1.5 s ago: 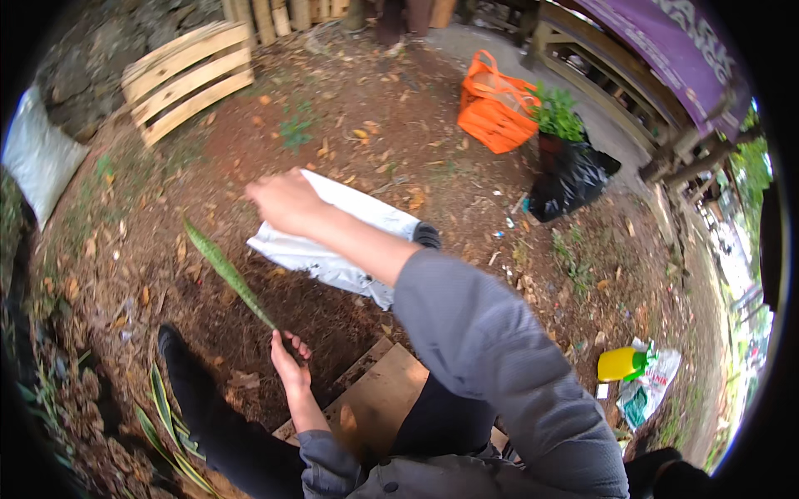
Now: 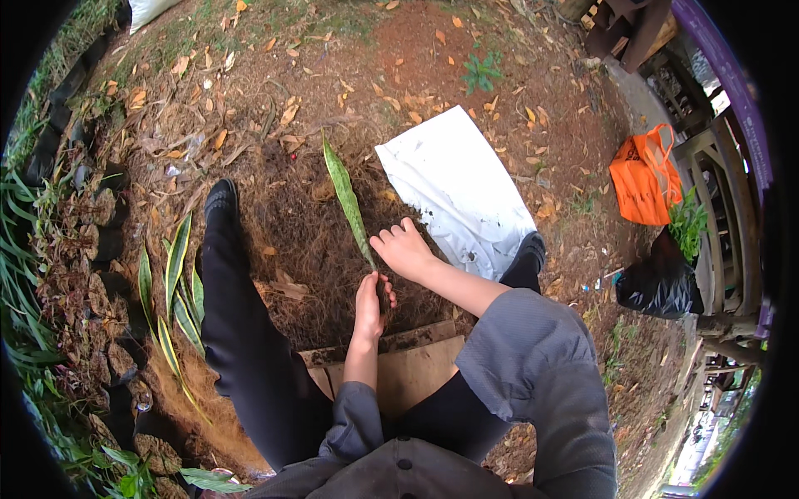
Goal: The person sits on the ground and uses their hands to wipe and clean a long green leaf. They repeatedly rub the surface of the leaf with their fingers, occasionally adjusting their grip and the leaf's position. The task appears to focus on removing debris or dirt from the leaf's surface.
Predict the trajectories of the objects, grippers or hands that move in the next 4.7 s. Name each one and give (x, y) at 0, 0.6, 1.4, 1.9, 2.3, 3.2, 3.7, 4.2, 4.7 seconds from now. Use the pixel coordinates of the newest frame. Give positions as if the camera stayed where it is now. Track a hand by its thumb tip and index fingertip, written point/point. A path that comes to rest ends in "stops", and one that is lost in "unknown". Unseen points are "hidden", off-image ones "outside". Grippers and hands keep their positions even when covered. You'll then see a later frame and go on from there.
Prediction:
long green snake plant leaf with fibrous root ball: (352, 215) (362, 219) (367, 220) (364, 223) (364, 222) (360, 217) (345, 223) (352, 213) (356, 178)
left hand: (373, 272)/(385, 279) (374, 273)/(397, 277) (394, 280)/(410, 274) (392, 286)/(403, 277) (395, 286)/(397, 274) (382, 271)/(401, 273) (382, 277)/(395, 267) (383, 273)/(394, 264) (408, 291)/(402, 268)
right hand: (386, 250)/(382, 244) (410, 261)/(407, 247) (421, 298)/(411, 290) (428, 308)/(411, 299) (425, 289)/(414, 285) (421, 296)/(407, 283) (426, 318)/(405, 295) (423, 310)/(407, 298) (431, 279)/(416, 273)

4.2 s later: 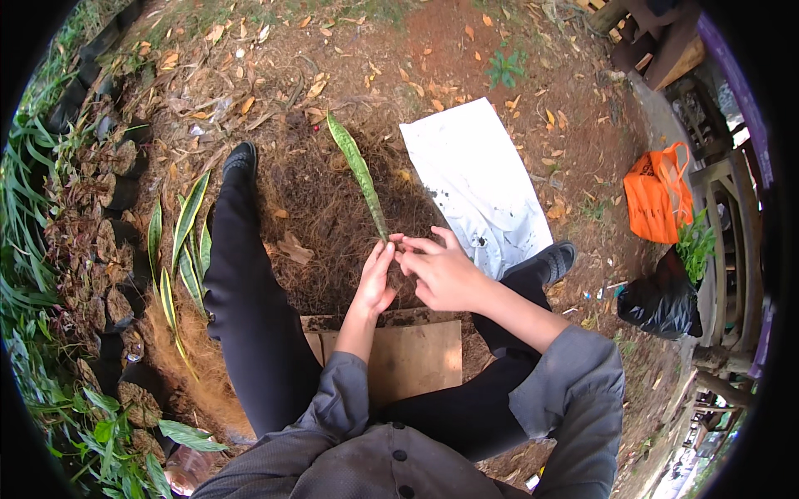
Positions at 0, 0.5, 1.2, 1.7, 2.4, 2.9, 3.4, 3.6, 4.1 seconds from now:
long green snake plant leaf with fibrous root ball: (365, 181) (372, 146) (361, 169) (317, 201) (355, 207) (350, 210) stops
left hand: (387, 243)/(399, 237) (410, 261)/(407, 239) (392, 257)/(394, 247) (370, 259)/(368, 258) (394, 269)/(392, 267) (383, 271)/(389, 265) stops
right hand: (422, 282)/(408, 268) (433, 251)/(420, 243) (420, 271)/(395, 257) (434, 283)/(418, 277) (419, 287)/(418, 283) (428, 285)/(428, 283) (427, 286)/(427, 261) (411, 303)/(413, 278) (416, 299)/(415, 289)

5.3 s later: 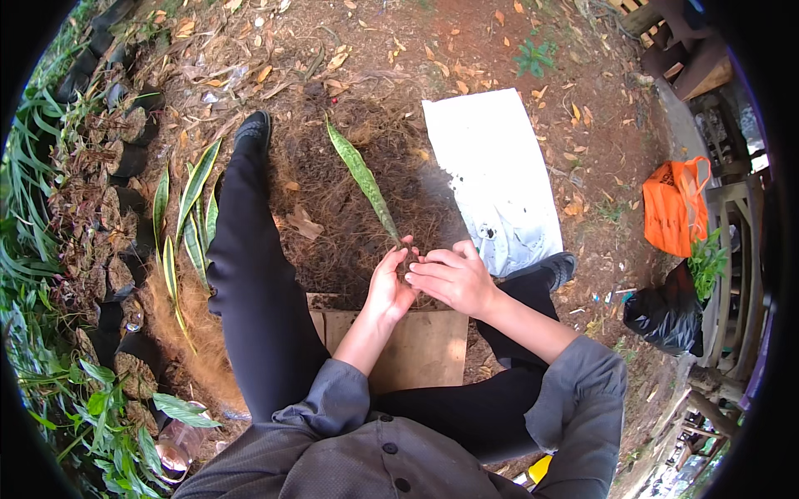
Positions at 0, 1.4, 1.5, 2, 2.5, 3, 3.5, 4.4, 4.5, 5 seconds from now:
long green snake plant leaf with fibrous root ball: (367, 183) (337, 179) (337, 178) (350, 171) (356, 180) (350, 176) (363, 181) (389, 143) (389, 127) (362, 148)
left hand: (402, 250)/(410, 237) (355, 247)/(361, 255) (354, 245)/(361, 254) (362, 241)/(372, 250) (361, 247)/(387, 253) (364, 244)/(384, 249) (377, 253)/(388, 254) (396, 255)/(400, 242) (393, 248)/(399, 235) (367, 234)/(387, 234)
right hand: (425, 287)/(416, 277) (411, 238)/(410, 230) (410, 235)/(409, 226) (388, 199)/(385, 180) (402, 220)/(404, 211) (383, 254)/(380, 247) (390, 257)/(395, 241) (392, 245)/(392, 236) stops

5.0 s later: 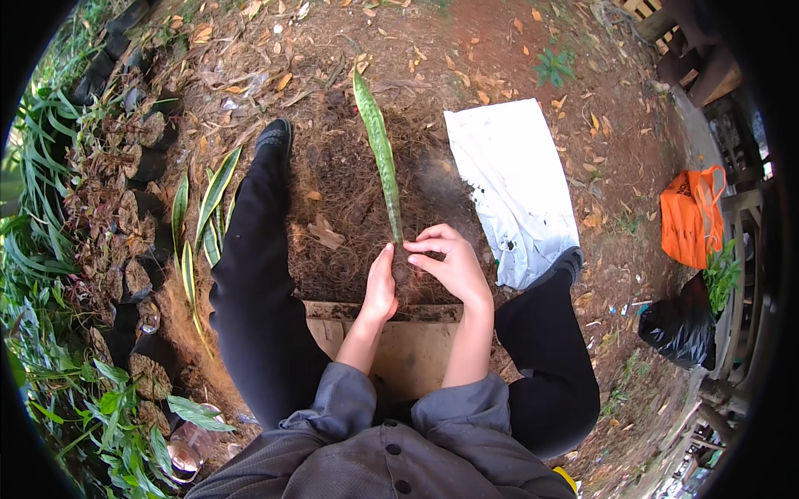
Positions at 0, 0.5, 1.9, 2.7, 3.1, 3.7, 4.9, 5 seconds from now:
long green snake plant leaf with fibrous root ball: (383, 160) (373, 191) (371, 179) (369, 184) (365, 186) (363, 185) (329, 170) (324, 171)
left hand: (388, 246)/(407, 246) (386, 262)/(399, 259) (393, 253)/(399, 256) (375, 245)/(397, 255) (386, 249)/(397, 258) (380, 243)/(393, 253) (394, 250)/(382, 248) (391, 252)/(378, 248)
right hand: (413, 259)/(410, 244) (397, 270)/(403, 260) (416, 255)/(401, 252) (409, 255)/(403, 244) (398, 271)/(400, 263) (393, 282)/(393, 267) (396, 282)/(403, 268) (393, 281)/(399, 269)

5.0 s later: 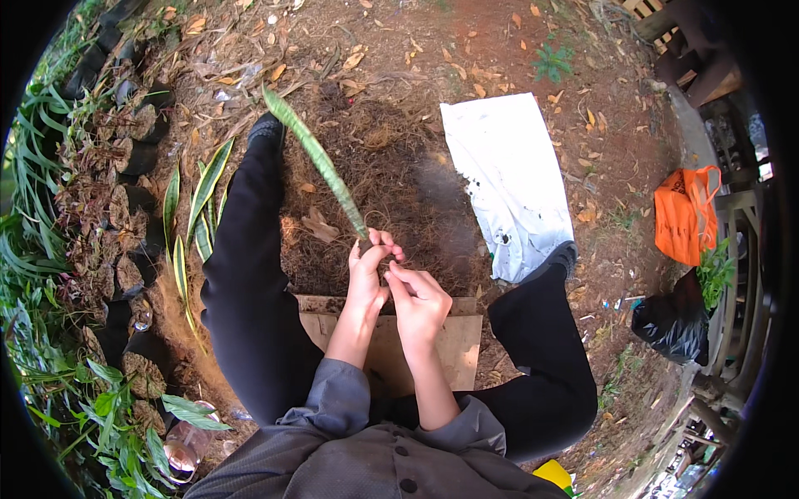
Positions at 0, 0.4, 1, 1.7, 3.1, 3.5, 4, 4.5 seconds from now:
long green snake plant leaf with fibrous root ball: (321, 163) (346, 175) (338, 186) (336, 170) (346, 184) (347, 189) (331, 190) (332, 186)
left hand: (389, 246)/(376, 242) (391, 240)/(382, 238) (391, 241)/(383, 241) (389, 239)/(378, 237) (373, 237)/(388, 241) (377, 247)/(385, 245) (362, 249)/(373, 247) (359, 251)/(363, 254)
right hand: (391, 276)/(398, 264) (396, 287)/(404, 269) (392, 277)/(400, 267) (384, 281)/(392, 271) (434, 258)/(427, 247) (402, 275)/(408, 255) (388, 272)/(390, 261) (400, 257)/(409, 234)

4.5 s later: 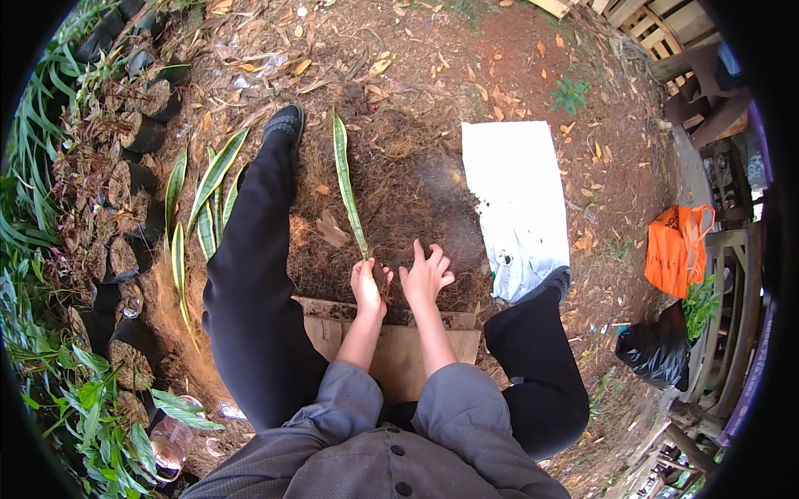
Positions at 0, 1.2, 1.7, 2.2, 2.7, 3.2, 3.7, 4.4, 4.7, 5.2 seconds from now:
long green snake plant leaf with fibrous root ball: (347, 190) (352, 191) (351, 190) (353, 193) (352, 191) (359, 194) (361, 194) (368, 193) (380, 193) (374, 189)
left hand: (368, 258)/(371, 261) (364, 258)/(386, 261) (370, 260)/(392, 263) (373, 259)/(393, 261) (379, 258)/(391, 257) (385, 259)/(393, 267) (381, 262)/(391, 266) (378, 261)/(392, 260) (379, 265)/(391, 268) (396, 261)/(400, 266)
right hand: (407, 268)/(418, 246) (423, 247)/(427, 242) (454, 249)/(459, 230) (424, 259)/(428, 247) (391, 265)/(393, 253) (421, 262)/(425, 254) (403, 277)/(398, 269) (392, 269)/(397, 260) (397, 273)/(396, 265) (422, 280)/(411, 269)

